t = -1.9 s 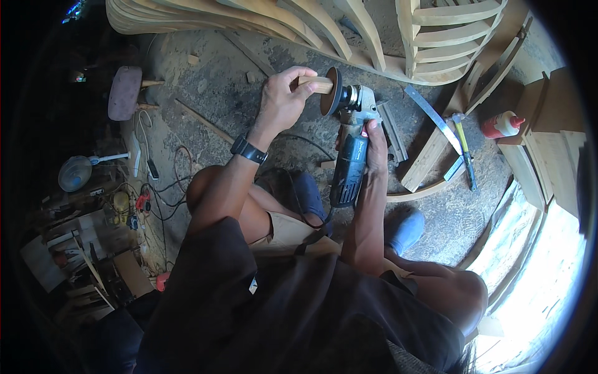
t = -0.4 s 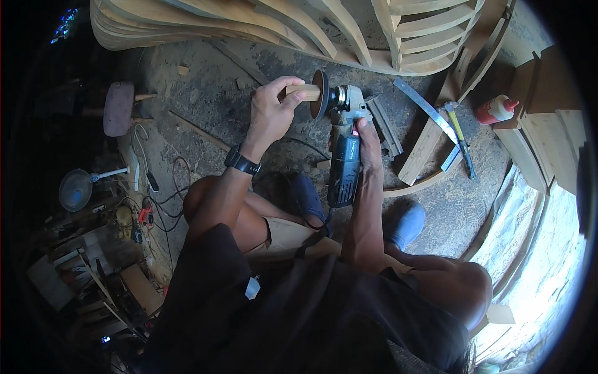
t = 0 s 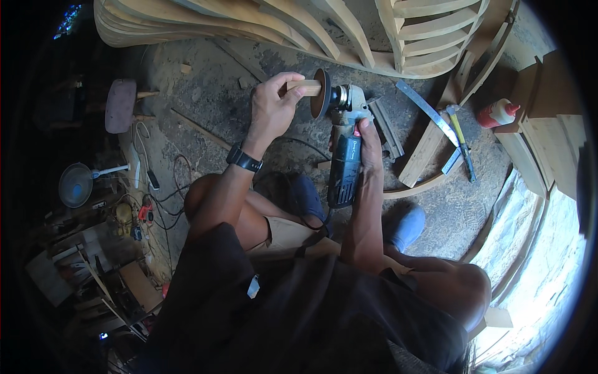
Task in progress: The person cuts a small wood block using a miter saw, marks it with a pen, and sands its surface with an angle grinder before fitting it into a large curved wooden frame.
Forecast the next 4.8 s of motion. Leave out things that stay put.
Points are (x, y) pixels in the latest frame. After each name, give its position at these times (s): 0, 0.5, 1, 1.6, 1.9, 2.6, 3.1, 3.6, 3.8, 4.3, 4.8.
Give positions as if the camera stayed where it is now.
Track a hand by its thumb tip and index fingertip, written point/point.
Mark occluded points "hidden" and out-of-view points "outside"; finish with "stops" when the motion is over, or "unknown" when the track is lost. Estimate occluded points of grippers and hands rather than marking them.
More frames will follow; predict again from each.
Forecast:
left hand: (302, 88)/(299, 78) (303, 90)/(301, 80) (304, 93)/(302, 82) (300, 86)/(298, 76) (300, 85)/(297, 76) (303, 89)/(303, 83) (307, 91)/(307, 85) (306, 91)/(306, 85) (300, 81)/(299, 73) (304, 86)/(304, 82) (307, 91)/(307, 87)

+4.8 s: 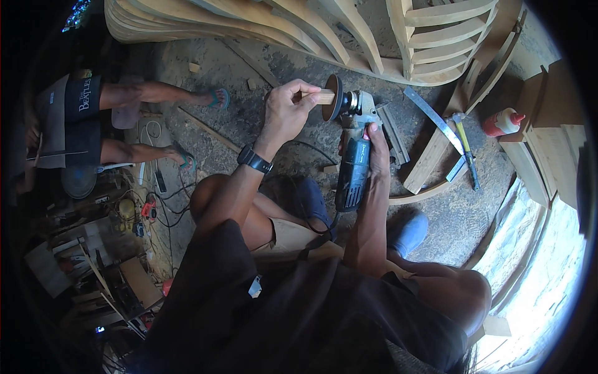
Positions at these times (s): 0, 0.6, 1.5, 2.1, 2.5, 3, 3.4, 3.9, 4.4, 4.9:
small wood block: (318, 96) (318, 89) (312, 84) (311, 82) (313, 88) (316, 90) (317, 92) (319, 96) (320, 99) (319, 93)
left hand: (317, 96)/(317, 91) (315, 89)/(314, 82) (312, 86)/(310, 73) (309, 86)/(308, 73) (312, 89)/(312, 77) (316, 91)/(315, 80) (317, 93)/(317, 84) (317, 97)/(319, 90) (318, 100)/(321, 90) (318, 95)/(319, 85)

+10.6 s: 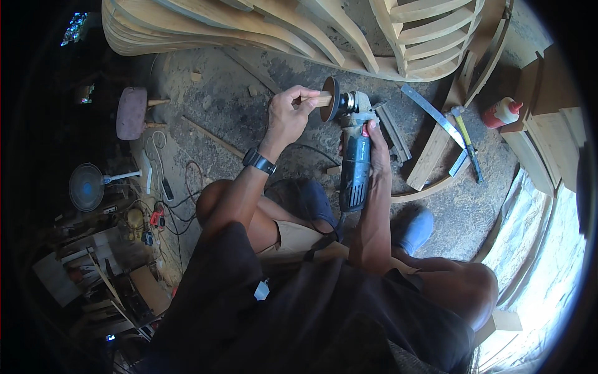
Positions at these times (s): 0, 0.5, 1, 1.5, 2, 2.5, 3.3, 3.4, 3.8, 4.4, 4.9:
small wood block: (316, 99) (316, 101) (301, 85) (310, 88) (312, 92) (314, 95) (312, 92) (312, 94) (313, 96) (316, 98) (312, 94)
left hand: (315, 100)/(317, 93) (315, 102)/(317, 96) (298, 83)/(302, 78) (306, 85)/(306, 77) (311, 92)/(308, 84) (312, 95)/(309, 87) (312, 90)/(311, 86) (311, 91)/(311, 87) (313, 94)/(313, 90) (316, 96)/(316, 92) (311, 90)/(311, 87)

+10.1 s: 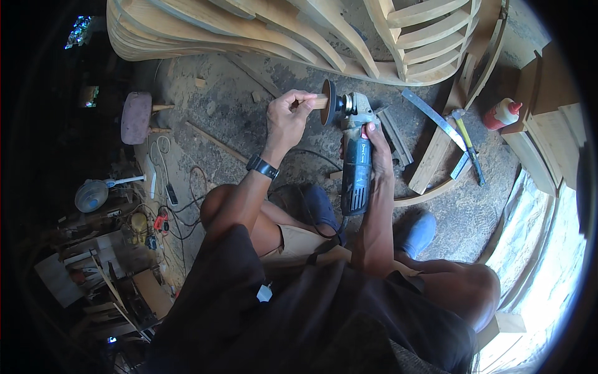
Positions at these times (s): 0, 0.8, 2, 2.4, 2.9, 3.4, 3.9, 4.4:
small wood block: (313, 101) (337, 79) (434, 65) hidden hidden hidden hidden hidden
blue angle grinder with sanding disc: (357, 150) (342, 155) (331, 160) stops
left hand: (312, 100)/(314, 96) (343, 83)/(332, 61) (443, 76)/(438, 62) (442, 74)/(436, 36) (439, 70)/(432, 60) (442, 74)/(433, 61) (435, 61)/(425, 52) (440, 72)/(431, 59)
right hand: (370, 122)/(360, 119) (341, 136)/(340, 123) (331, 138)/(332, 128) stops

